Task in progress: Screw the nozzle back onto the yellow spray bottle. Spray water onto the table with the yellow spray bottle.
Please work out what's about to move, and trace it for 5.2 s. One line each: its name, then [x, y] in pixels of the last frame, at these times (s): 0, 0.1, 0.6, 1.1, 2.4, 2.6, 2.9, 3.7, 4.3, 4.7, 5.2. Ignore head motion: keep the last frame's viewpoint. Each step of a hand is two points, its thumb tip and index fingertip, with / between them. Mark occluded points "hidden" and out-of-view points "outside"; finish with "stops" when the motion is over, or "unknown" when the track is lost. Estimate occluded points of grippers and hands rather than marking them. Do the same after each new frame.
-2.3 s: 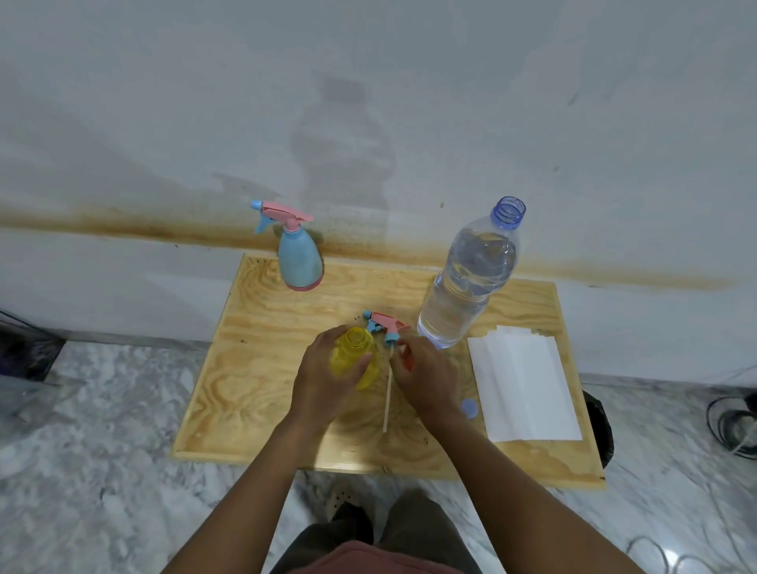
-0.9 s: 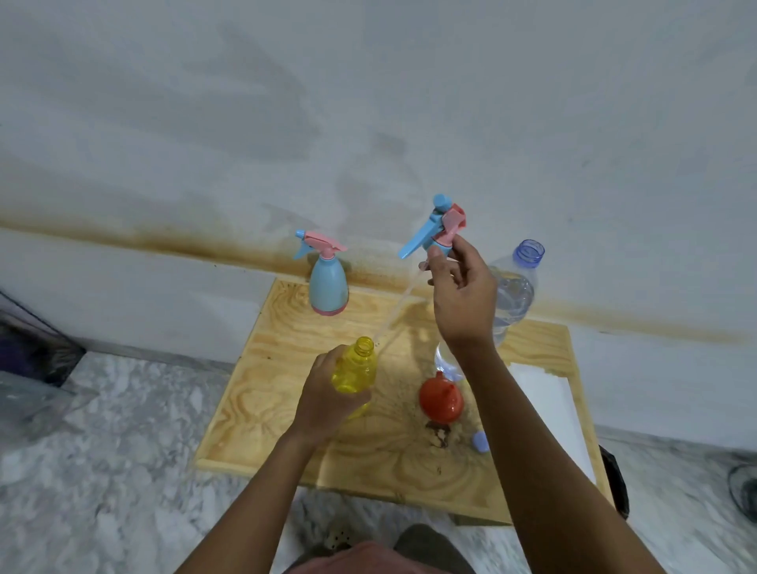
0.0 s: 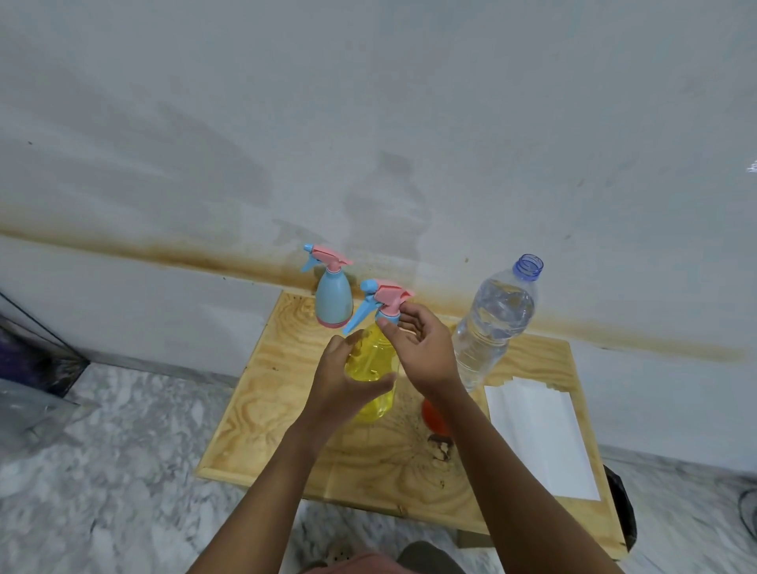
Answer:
yellow spray bottle: [371, 372] [372, 371] [376, 367] [379, 365] [387, 371] [385, 369] [382, 365] [425, 428] [444, 466] [436, 457] [439, 456]
pink and blue spray nozzle with tube: [389, 297] [389, 294] [393, 288] [402, 287] [400, 283] [398, 282] [386, 281] [417, 320] [390, 370] stops
left hand: [395, 375]/[371, 332] [396, 374]/[371, 331] [398, 373]/[371, 328] [402, 370]/[376, 320] [410, 375]/[402, 332] [408, 372]/[394, 332] [404, 370]/[390, 324] [389, 398]/[371, 375] [363, 439]/[327, 413] stops
right hand: [381, 320]/[387, 308] [378, 320]/[389, 309] [381, 315]/[391, 301] [390, 315]/[381, 304] [392, 314]/[392, 302] [387, 312]/[392, 302] [379, 316]/[381, 301] [401, 336]/[389, 325] [379, 372]/[376, 384] [370, 370]/[363, 379] [379, 365]/[367, 370]

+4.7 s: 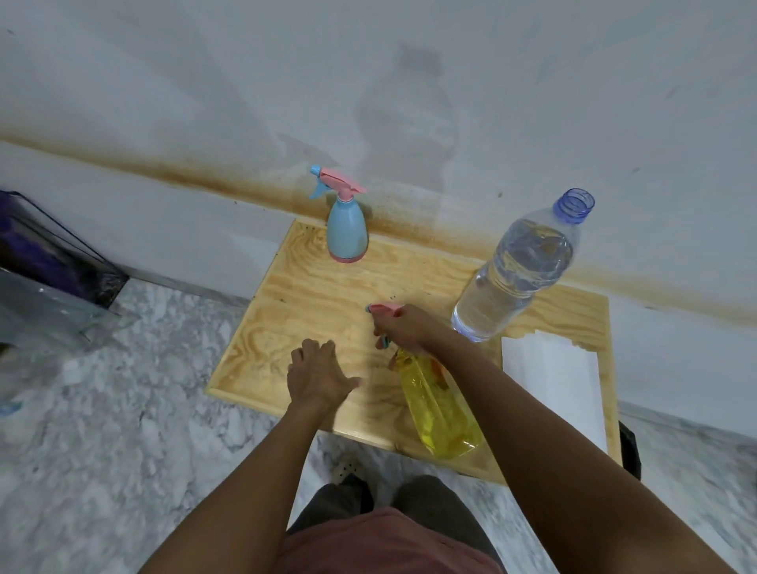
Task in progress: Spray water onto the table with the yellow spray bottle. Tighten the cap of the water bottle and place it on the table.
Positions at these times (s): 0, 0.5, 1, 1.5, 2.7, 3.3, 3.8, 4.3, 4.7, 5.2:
yellow spray bottle: [436, 405] [440, 405] [443, 408] [441, 413] [396, 256] [401, 240] stops
pink and blue spray nozzle with tube: [388, 311] [391, 310] [394, 313] [401, 314] [406, 201] [407, 194] stops
blue bottle cap: [488, 405] [488, 405] [488, 405] [488, 405] [488, 405] [488, 405] [488, 405] [488, 405] [482, 403] [604, 249]
left hand: [365, 377]/[332, 344] [366, 378]/[331, 346] [366, 378]/[332, 346] [364, 379]/[331, 348] [411, 267]/[395, 234] [410, 244]/[404, 229] [400, 277]/[388, 261] [563, 281]/[518, 210] [570, 268]/[525, 217] [570, 269]/[525, 216]
right hand: [374, 312]/[367, 321] [383, 308]/[373, 312] [386, 312]/[379, 324] [387, 318]/[382, 332] [393, 225]/[412, 214] [398, 216]/[414, 204] [425, 271]/[433, 255] [486, 397]/[499, 379] [485, 398]/[486, 397] [605, 261]/[624, 234]

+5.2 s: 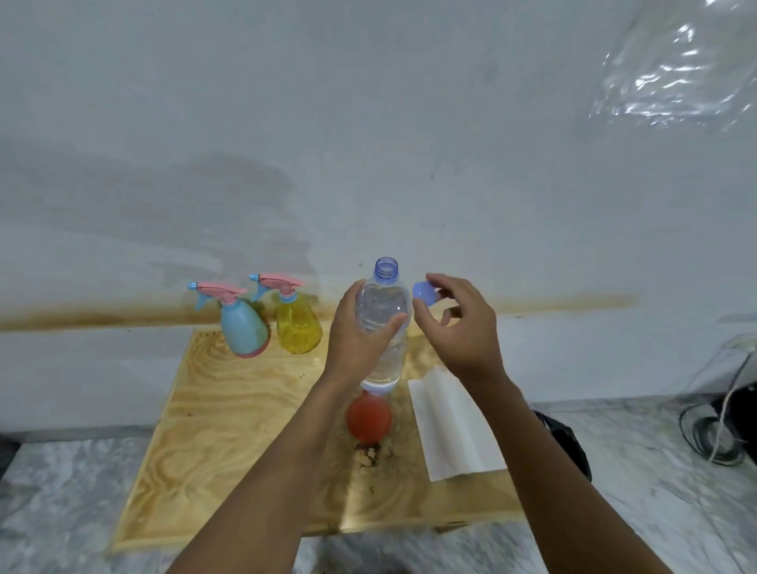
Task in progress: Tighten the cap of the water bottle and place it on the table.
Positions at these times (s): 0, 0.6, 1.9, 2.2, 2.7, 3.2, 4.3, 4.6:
blue bottle cap: [425, 292] [386, 265] [382, 263] [385, 265] [382, 266] [383, 265] [385, 267] [392, 266]
red funnel: [369, 418] [369, 418] [369, 418] [369, 418] [369, 418] [369, 418] [369, 414] [350, 400]
left hand: [406, 314]/[367, 281] [403, 312]/[364, 280] [402, 312]/[365, 280] [403, 313]/[367, 280] [401, 314]/[366, 283] [405, 311]/[370, 281] [371, 407]/[364, 395] [347, 391]/[340, 384]
right hand: [419, 304]/[425, 280] [381, 272]/[382, 255] [376, 270]/[374, 247] [377, 275]/[381, 257] [376, 273]/[391, 272] [367, 268]/[382, 263] [366, 339]/[394, 295] [367, 332]/[399, 294]

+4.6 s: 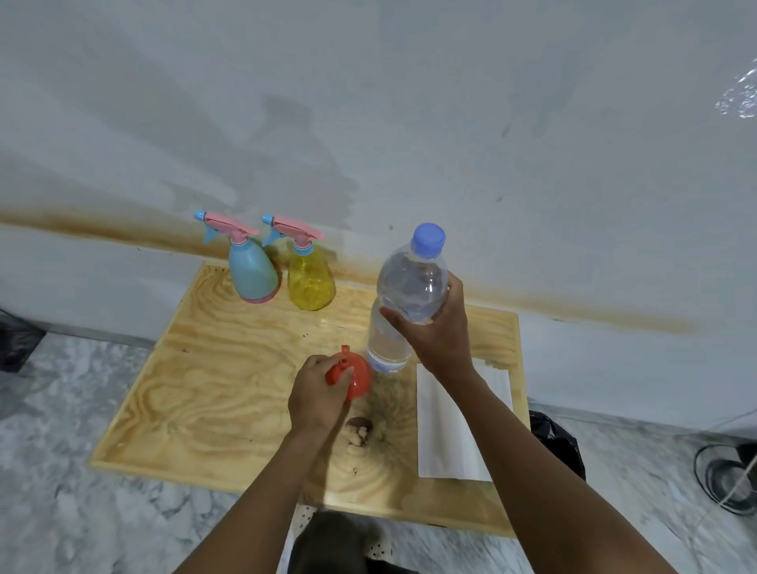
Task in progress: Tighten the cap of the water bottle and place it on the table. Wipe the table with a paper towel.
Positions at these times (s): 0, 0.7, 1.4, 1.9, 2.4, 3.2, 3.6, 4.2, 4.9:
large clear water bottle: [407, 303] [425, 254] [421, 248] stops
blue bottle cap: [428, 239] [448, 189] [442, 180] stops
red funnel: [350, 374] [359, 301] stops
white paper towel: hidden hidden hidden [461, 406] [463, 402] [461, 404] [479, 363] [354, 371] [280, 339]
left hand: [349, 365]/[343, 354] [359, 293]/[355, 285] [379, 348]/[363, 324] [415, 422]/[397, 389] [416, 425]/[397, 386] [415, 424]/[397, 385] [414, 425]/[398, 384] [294, 407]/[257, 375] [240, 421]/[190, 369]
right hand: [382, 311]/[429, 272] [400, 254]/[452, 233] [431, 297]/[458, 280] [452, 421]/[466, 414] [457, 411]/[454, 416] [472, 395]/[463, 406] [479, 367]/[483, 373] [367, 363]/[360, 354] [274, 363]/[266, 339]

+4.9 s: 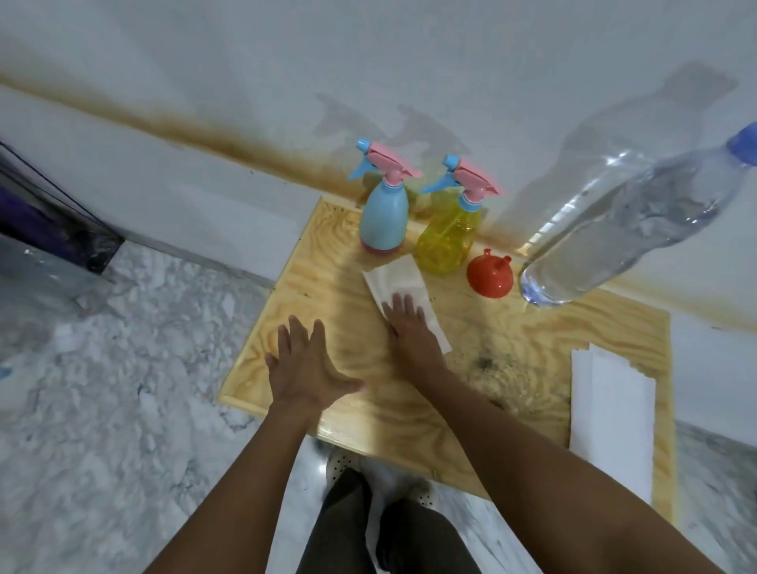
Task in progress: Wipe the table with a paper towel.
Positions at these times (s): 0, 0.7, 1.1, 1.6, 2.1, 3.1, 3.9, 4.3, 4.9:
white paper towel: [406, 299] [392, 311] [385, 353] [390, 362] [379, 307] [377, 367] [705, 473] [756, 505] [698, 465]
left hand: [370, 383]/[314, 317] [369, 381]/[313, 316] [370, 380]/[313, 315] [357, 381]/[314, 317] [368, 382]/[314, 317] [367, 383]/[322, 325] [676, 465]/[674, 422] [674, 463]/[664, 440] [680, 470]/[667, 426]
right hand: [398, 325]/[388, 296] [384, 327]/[362, 296] [378, 377]/[367, 373] [370, 384]/[364, 369] [371, 325]/[361, 311] [402, 370]/[391, 370] [751, 480]/[740, 463] outside [721, 486]/[715, 473]

